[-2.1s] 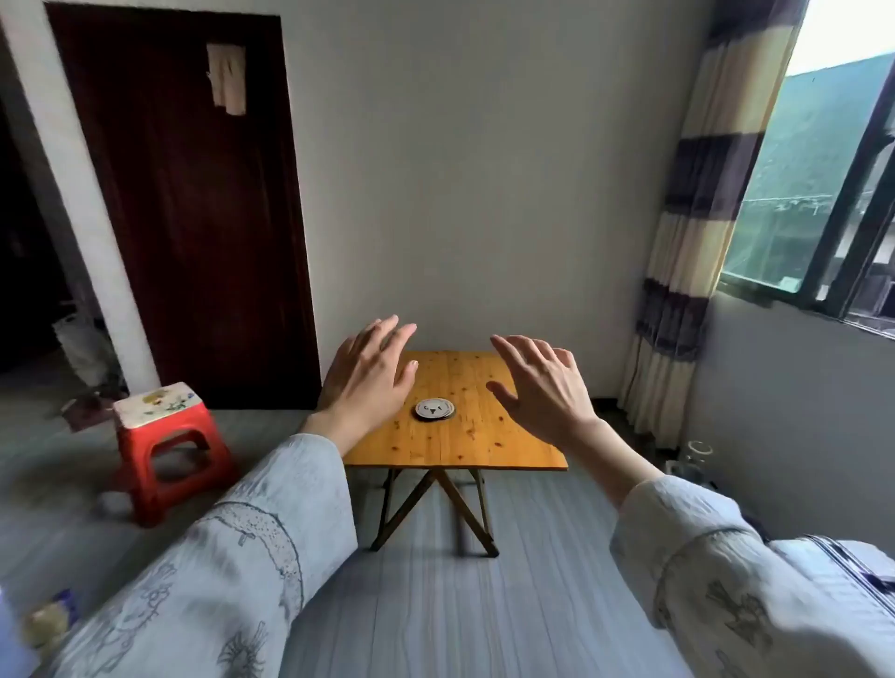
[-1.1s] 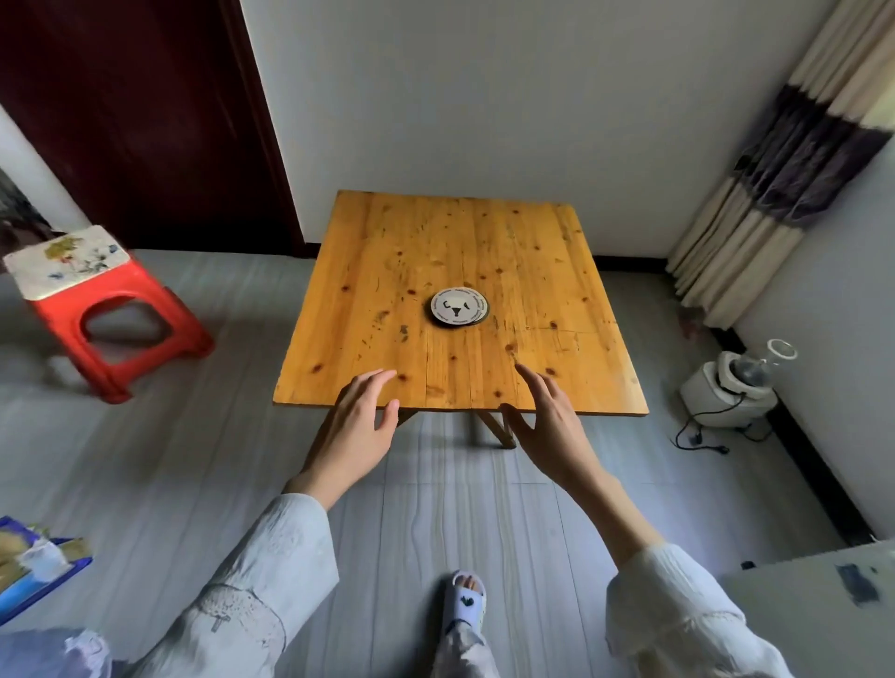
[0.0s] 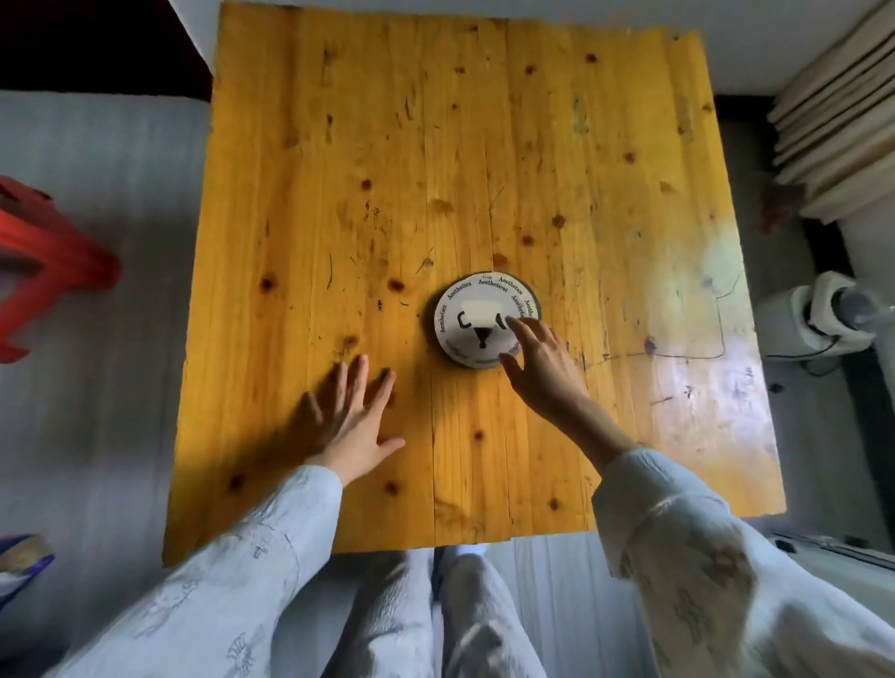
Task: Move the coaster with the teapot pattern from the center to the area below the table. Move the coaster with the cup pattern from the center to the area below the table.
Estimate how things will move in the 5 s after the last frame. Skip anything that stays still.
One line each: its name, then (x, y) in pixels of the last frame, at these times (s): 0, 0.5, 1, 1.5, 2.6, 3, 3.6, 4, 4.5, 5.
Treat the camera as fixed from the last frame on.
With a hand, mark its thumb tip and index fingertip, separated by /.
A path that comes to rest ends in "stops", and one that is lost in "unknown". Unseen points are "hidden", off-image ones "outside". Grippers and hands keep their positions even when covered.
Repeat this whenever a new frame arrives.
white coaster with teapot pattern: (484, 319) (473, 325) (490, 353) (487, 414) (500, 480) (501, 483) stops
cream coaster with spotted mug pattern: hidden hidden (486, 314) (486, 314) (486, 314) (486, 314) (486, 314) (486, 314) (492, 333) (568, 348)
left hand: (405, 438)/(391, 363) (402, 440)/(389, 362) (399, 436)/(391, 363) (471, 444)/(451, 417) (446, 493)/(455, 463) (457, 501)/(456, 465) (464, 500)/(450, 465) (458, 429)/(439, 374) (438, 418)/(430, 335) (456, 375)/(444, 340)
right hand: (501, 353)/(508, 310) (459, 353)/(461, 275) (514, 314)/(514, 301) (542, 433)/(542, 435) (561, 487)/(543, 482) (560, 492)/(546, 479) (571, 492)/(559, 499) (567, 398)/(562, 389) (533, 336)/(534, 337) (619, 352)/(616, 347)

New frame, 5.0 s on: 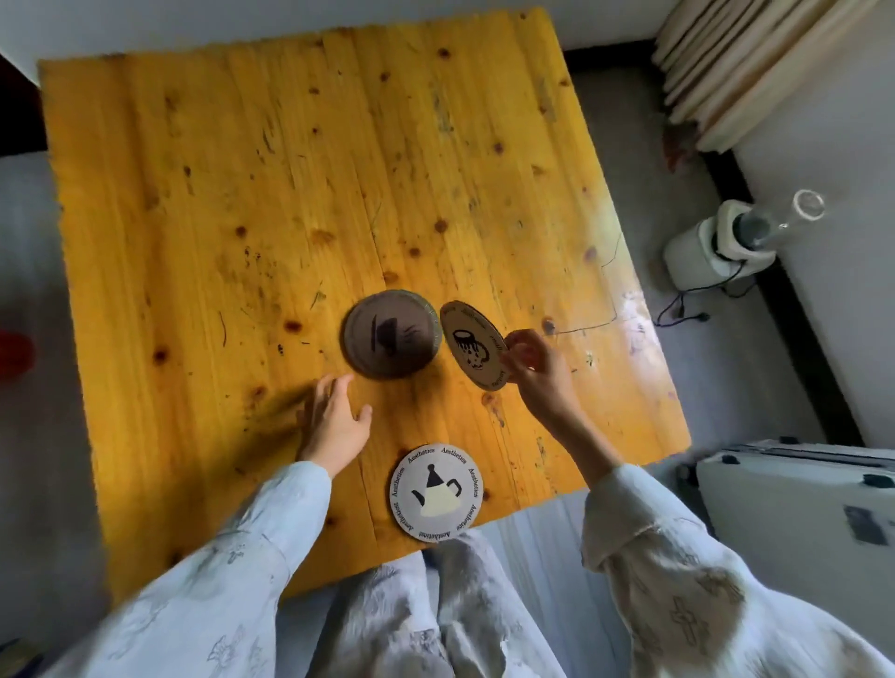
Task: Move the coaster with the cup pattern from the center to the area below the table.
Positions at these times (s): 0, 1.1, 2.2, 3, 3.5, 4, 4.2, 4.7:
cream coaster with spotted mug pattern: (474, 345) outside (749, 161) (581, 227) stops
left hand: (366, 402)/(350, 370) (855, 358)/(842, 331) (768, 197)/(729, 194) (628, 245)/(591, 250) (611, 259)/(578, 257) (609, 260)/(577, 261) (605, 255)/(572, 259) (607, 246)/(586, 239)
right hand: (501, 351)/(500, 346) outside (839, 95)/(868, 85) (614, 173)/(606, 176) (595, 178)/(574, 187) (596, 177)/(576, 187) (590, 174)/(573, 187) (587, 172)/(586, 188)

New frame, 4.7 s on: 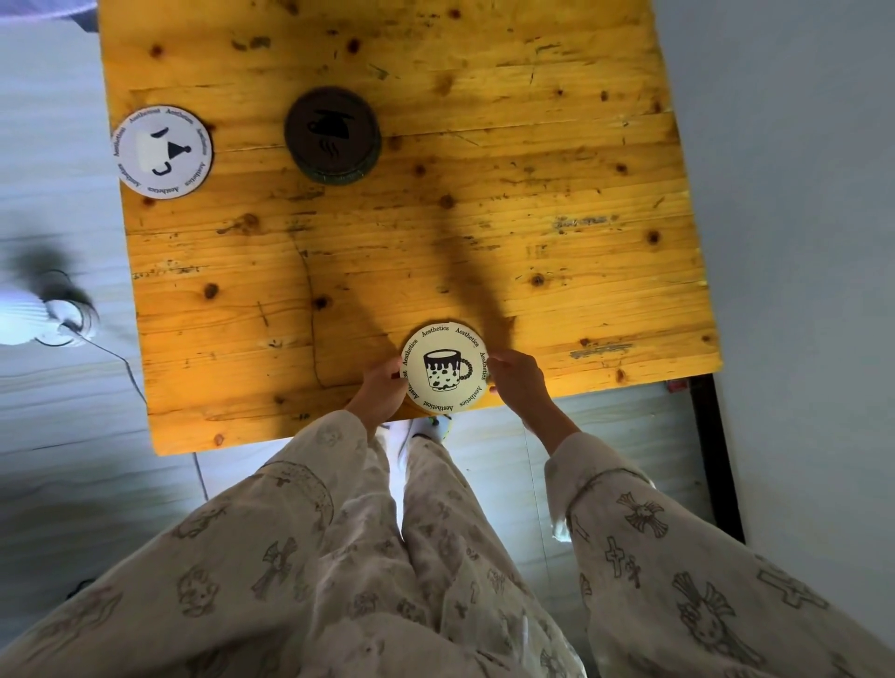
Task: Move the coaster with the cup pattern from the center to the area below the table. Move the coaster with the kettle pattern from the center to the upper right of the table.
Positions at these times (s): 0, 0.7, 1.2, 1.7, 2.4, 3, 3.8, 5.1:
brown coaster with steaming cup pattern: (333, 133) (333, 133) (333, 133) (331, 139) (465, 137) (616, 162) (624, 142) (636, 117)
left hand: (404, 382)/(421, 367) (325, 271)/(310, 226) (320, 252)/(277, 161) (318, 249)/(274, 157) (430, 126)/(421, 104) (584, 151)/(595, 124) (609, 178)/(604, 124) (601, 170)/(600, 106)
right hand: (493, 364)/(480, 371) (431, 215)/(434, 211) (340, 131)/(340, 81) (330, 105)/(331, 79) (505, 118)/(501, 107) (655, 173)/(655, 166) (648, 196)/(673, 160) (643, 197)/(669, 164)

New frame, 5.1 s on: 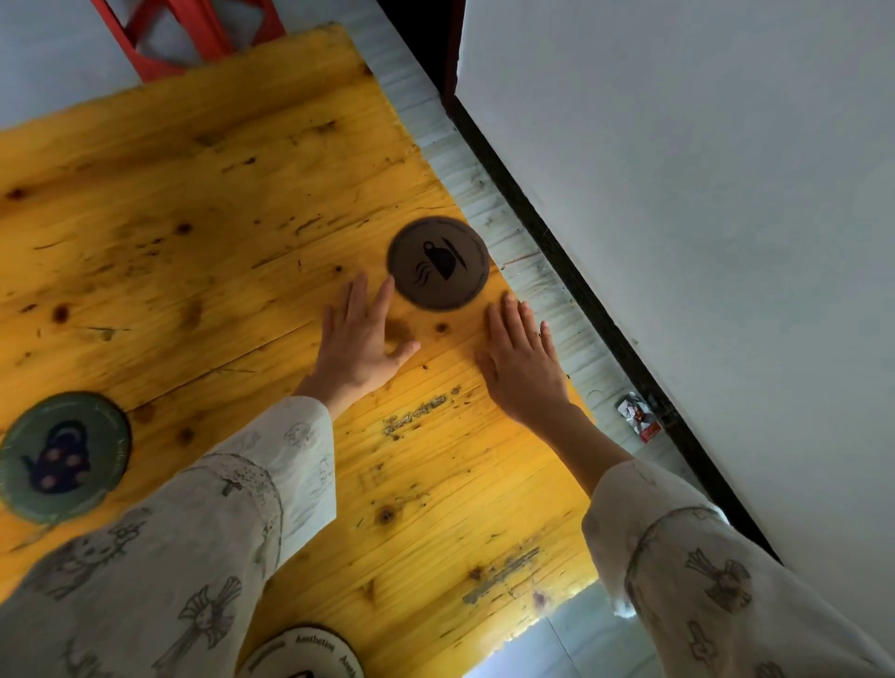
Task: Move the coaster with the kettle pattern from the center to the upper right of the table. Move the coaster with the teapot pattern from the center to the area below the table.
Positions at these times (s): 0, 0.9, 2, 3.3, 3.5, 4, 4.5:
left hand: (417, 338)/(386, 270) outside outside outside outside outside (54, 148)/(104, 181)
right hand: (479, 352)/(493, 302) outside outside outside outside outside outside

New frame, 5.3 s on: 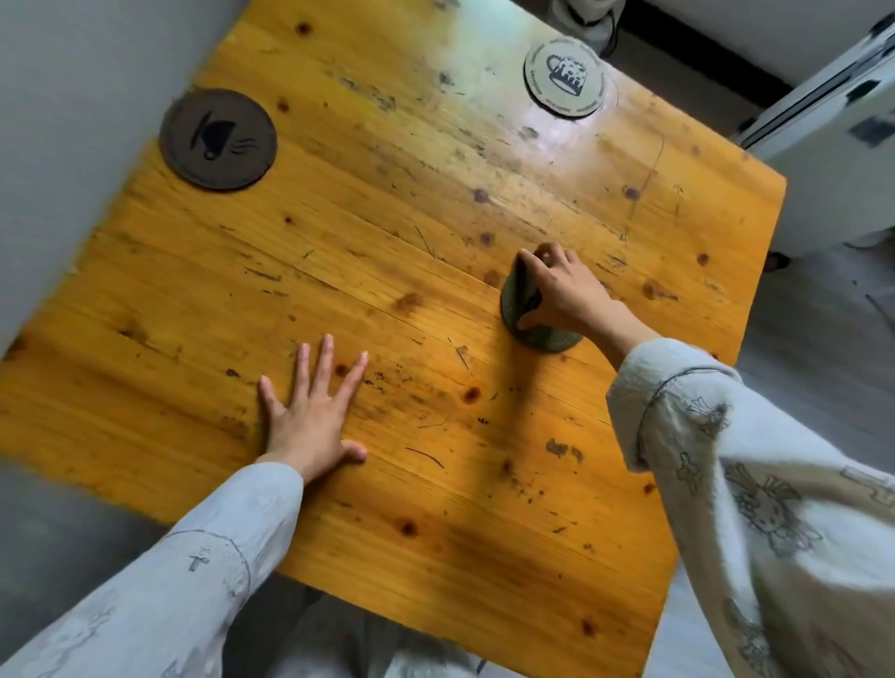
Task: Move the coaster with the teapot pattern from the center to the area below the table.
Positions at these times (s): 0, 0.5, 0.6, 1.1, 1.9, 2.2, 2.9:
green coaster with dotted teapot pattern: (538, 309) (533, 365) (518, 374) (329, 480) (321, 508) (321, 512) (328, 523)
left hand: (372, 452)/(362, 346) (353, 443)/(360, 349) (343, 429)/(346, 358) (289, 491)/(277, 458) (261, 507)/(281, 465) (256, 521)/(290, 474) (267, 532)/(293, 478)
right hand: (518, 328)/(524, 249) (527, 324)/(515, 312) (525, 338)/(514, 325) (376, 484)/(372, 480) (371, 521)/(375, 503) (370, 519)/(375, 500) (377, 529)/(383, 513)

